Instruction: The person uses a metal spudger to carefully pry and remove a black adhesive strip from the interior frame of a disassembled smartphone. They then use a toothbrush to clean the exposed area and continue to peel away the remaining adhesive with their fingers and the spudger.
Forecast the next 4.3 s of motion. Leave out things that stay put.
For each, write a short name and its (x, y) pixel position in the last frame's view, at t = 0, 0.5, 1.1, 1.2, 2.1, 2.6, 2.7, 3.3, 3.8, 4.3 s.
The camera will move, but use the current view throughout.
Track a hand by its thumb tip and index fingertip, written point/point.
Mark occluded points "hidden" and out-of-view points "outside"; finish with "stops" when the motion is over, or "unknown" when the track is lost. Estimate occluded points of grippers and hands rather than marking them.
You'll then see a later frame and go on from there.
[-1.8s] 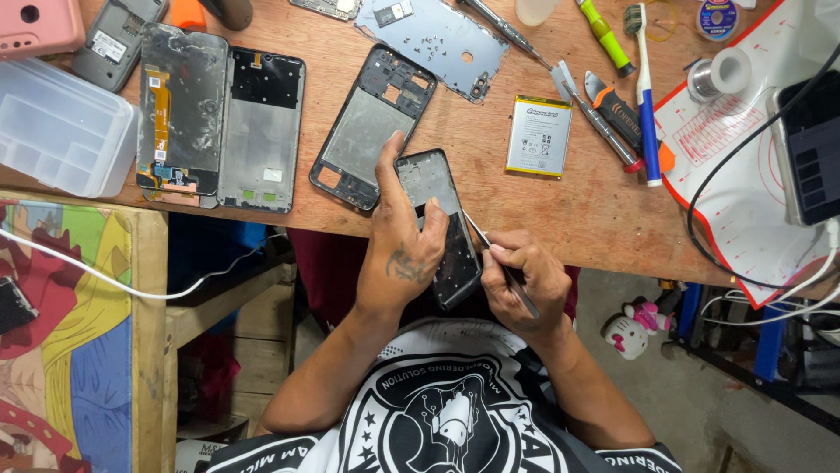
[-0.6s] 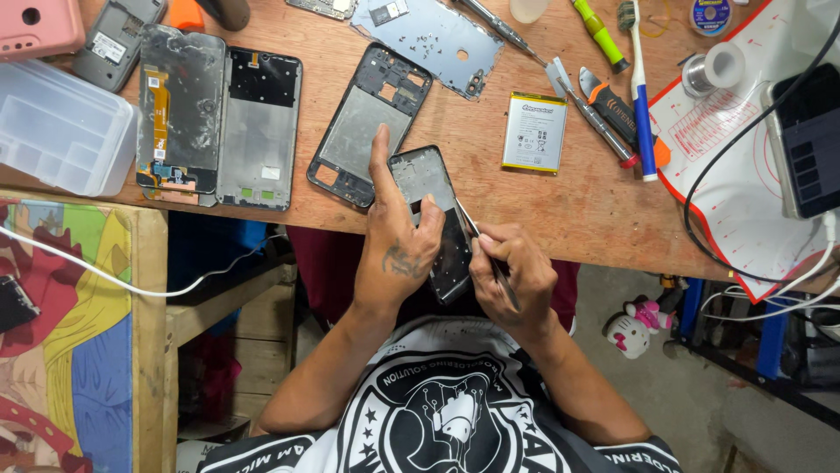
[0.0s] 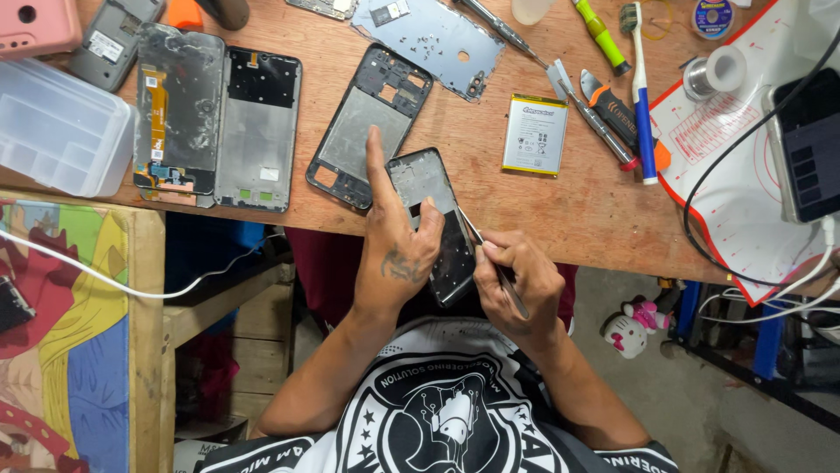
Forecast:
grey and black phone midframe: (432, 227) (435, 227) (433, 226) (433, 227) (434, 228) (436, 230) (434, 230) (436, 229) (441, 245) (450, 258)
metal tweezers (spudger): (492, 261) (497, 260) (491, 246) (488, 244) (493, 242) (492, 250) (487, 241) (507, 217) (502, 209) (505, 217)
left hand: (428, 201)/(366, 127) (429, 203)/(368, 123) (429, 202)/(394, 128) (427, 200)/(392, 128) (426, 203)/(392, 129) (428, 203)/(392, 129) (429, 202)/(393, 127) (425, 202)/(389, 131) (433, 227)/(401, 143) (441, 238)/(420, 151)
right hand: (481, 247)/(493, 251) (483, 244)/(495, 245) (481, 229)/(490, 233) (479, 228)/(488, 232) (479, 224)/(489, 229) (477, 228)/(491, 232) (476, 228)/(484, 230) (494, 206)/(495, 198) (467, 205)/(474, 198) (474, 218)/(486, 209)

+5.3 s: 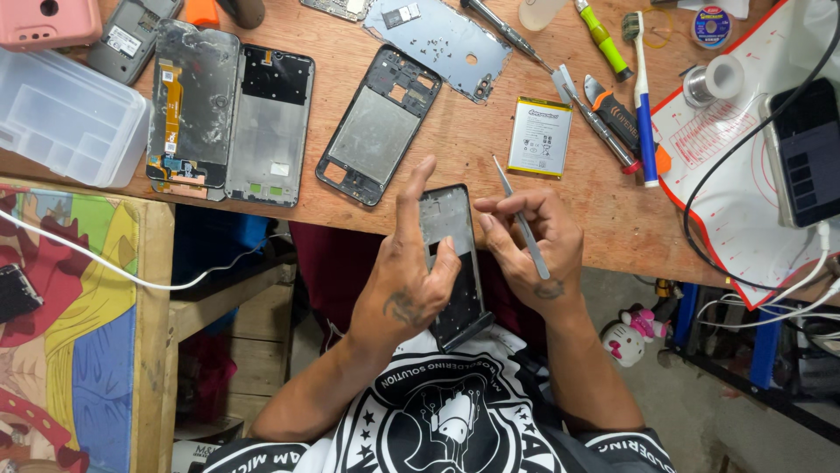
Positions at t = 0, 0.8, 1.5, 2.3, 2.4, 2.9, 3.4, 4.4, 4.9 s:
grey and black phone midframe: (454, 265) (464, 270) (461, 267) (444, 248) (446, 251) (465, 273) (466, 265) (500, 243) (446, 246)
metal tweezers (spudger): (521, 218) (513, 226) (514, 235) (531, 303) (541, 283) (552, 268) (538, 256) (571, 240) (525, 237)
left hand: (446, 245)/(422, 161) (461, 262)/(449, 173) (456, 249)/(442, 165) (433, 223)/(406, 137) (438, 224)/(446, 155) (479, 244)/(470, 245) (470, 234)/(465, 239) (438, 277)/(430, 192) (439, 232)/(429, 198)
right hand: (486, 217)/(505, 207) (479, 217)/(500, 215) (483, 229)/(503, 226) (489, 299)/(516, 294) (502, 282)/(527, 279) (556, 275)/(554, 272) (502, 262)/(527, 244) (541, 242)/(568, 232) (528, 242)/(505, 213)

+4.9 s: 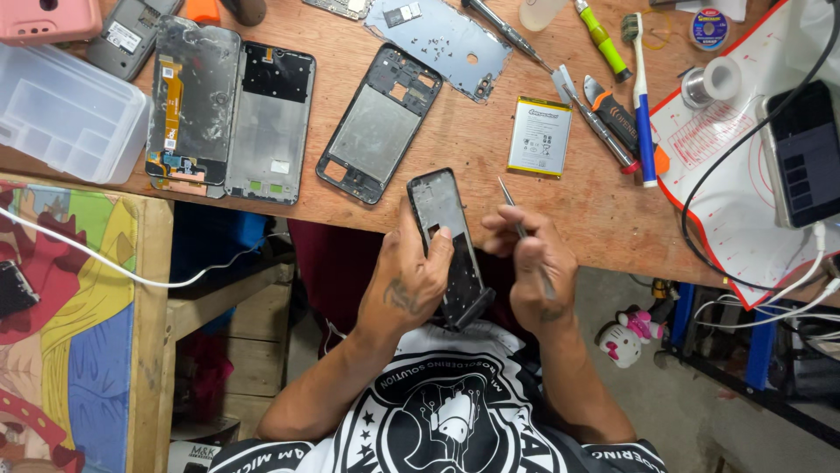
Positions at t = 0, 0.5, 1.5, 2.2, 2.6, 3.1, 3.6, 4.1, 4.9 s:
metal tweezers (spudger): (526, 238) (502, 251) (477, 240) (479, 248) (488, 273) (480, 229) (493, 255) (492, 264) (490, 241)
left hand: (441, 233)/(430, 198) (436, 227)/(386, 151) (430, 223)/(402, 147) (430, 226)/(406, 154) (430, 226)/(408, 155) (431, 227)/(408, 156) (434, 227)/(410, 156) (435, 228)/(411, 157) (435, 230)/(416, 160)
right hand: (530, 243)/(507, 214) (494, 240)/(489, 217) (466, 237)/(468, 222) (470, 234)/(472, 221) (479, 264)/(477, 247) (471, 227)/(474, 213) (486, 239)/(483, 230) (487, 254)/(486, 240) (482, 230)/(479, 217)

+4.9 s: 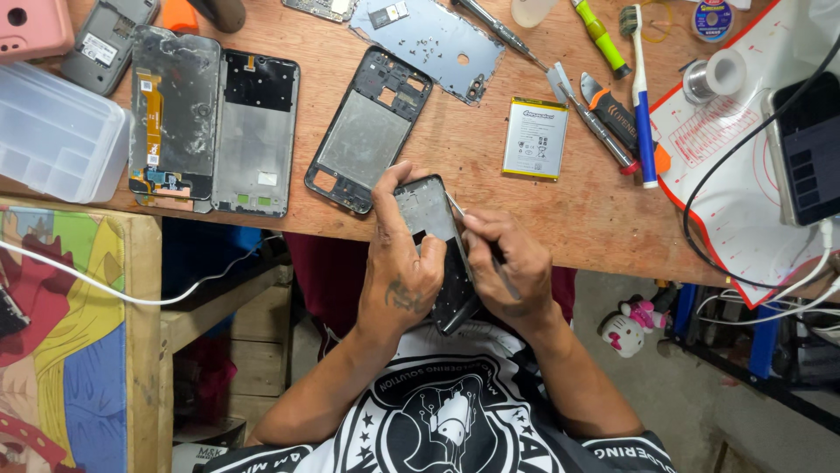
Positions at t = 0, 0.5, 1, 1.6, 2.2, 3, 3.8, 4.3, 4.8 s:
grey and black phone midframe: (438, 251) (439, 253) (440, 252) (439, 255) (436, 264) (447, 289) (445, 290) (441, 283) (438, 281)
metal tweezers (spudger): (482, 244) (482, 245) (473, 237) (472, 235) (504, 209) (484, 206) (489, 204) (496, 208) (544, 236)
left hand: (424, 235)/(402, 164) (425, 237)/(403, 167) (426, 236)/(404, 168) (425, 238)/(405, 171) (419, 238)/(409, 172) (437, 269)/(431, 200) (427, 261)/(427, 196) (421, 256)/(421, 192) (419, 251)/(421, 189)
right hand: (474, 233)/(470, 220) (472, 230)/(469, 217) (461, 228)/(463, 214) (462, 226)/(465, 215) (486, 221)/(480, 201) (457, 218)/(471, 203) (460, 211)/(481, 210) (464, 222)/(487, 216) (519, 247)/(537, 242)

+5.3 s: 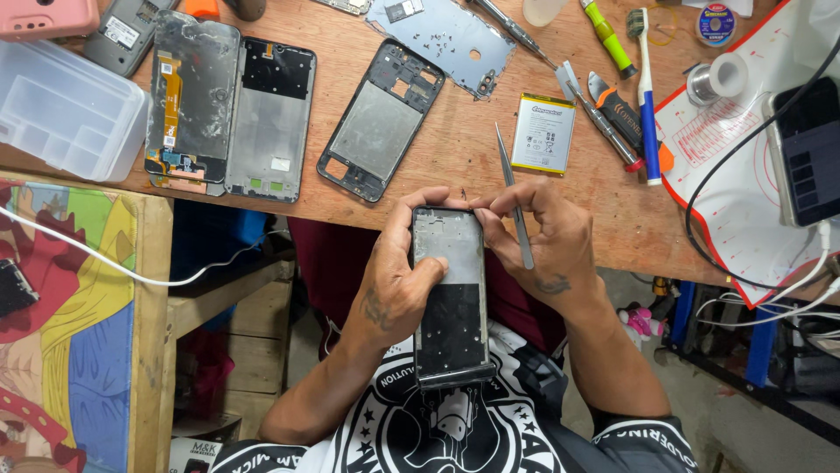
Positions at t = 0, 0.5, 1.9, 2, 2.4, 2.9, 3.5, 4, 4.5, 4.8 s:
grey and black phone midframe: (450, 293) (451, 295) (451, 287) (452, 289) (417, 242) (439, 198) (430, 185) stops
metal tweezers (spudger): (513, 197) (491, 206) (533, 204) (511, 189) (494, 243) (522, 213) (499, 256) (500, 263) (492, 281) (489, 271)
left hand: (439, 261)/(447, 194) (438, 264)/(447, 199) (436, 259)/(440, 192) (440, 261)/(445, 191) (399, 222)/(380, 149) (439, 228)/(437, 201) (437, 218)/(419, 182) (439, 221)/(417, 179) (440, 225)/(404, 170) (445, 227)/(376, 148)
right hand: (485, 211)/(506, 204) (483, 228)/(484, 221) (500, 208)/(523, 193) (481, 207)/(501, 195) (467, 278)/(491, 248) (499, 228)/(512, 211) (496, 270)/(502, 254) (488, 265)/(492, 253) (480, 280)/(487, 279) (480, 271)/(486, 274)

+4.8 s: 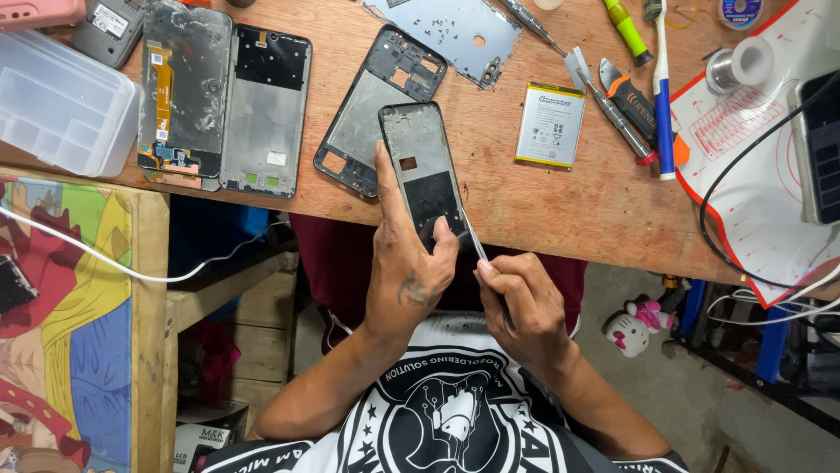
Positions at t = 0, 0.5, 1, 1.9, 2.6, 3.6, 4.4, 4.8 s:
metal tweezers (spudger): (488, 269) (481, 247) (484, 265) (480, 264) (477, 257) (469, 222) (471, 220) (497, 285)
right hand: (479, 269)/(485, 272) (475, 259)/(481, 253) (470, 266)/(478, 262) (468, 259)/(472, 260) (469, 249)/(471, 249) (466, 233)/(468, 224) (465, 223)/(469, 219) (489, 285)/(497, 280)

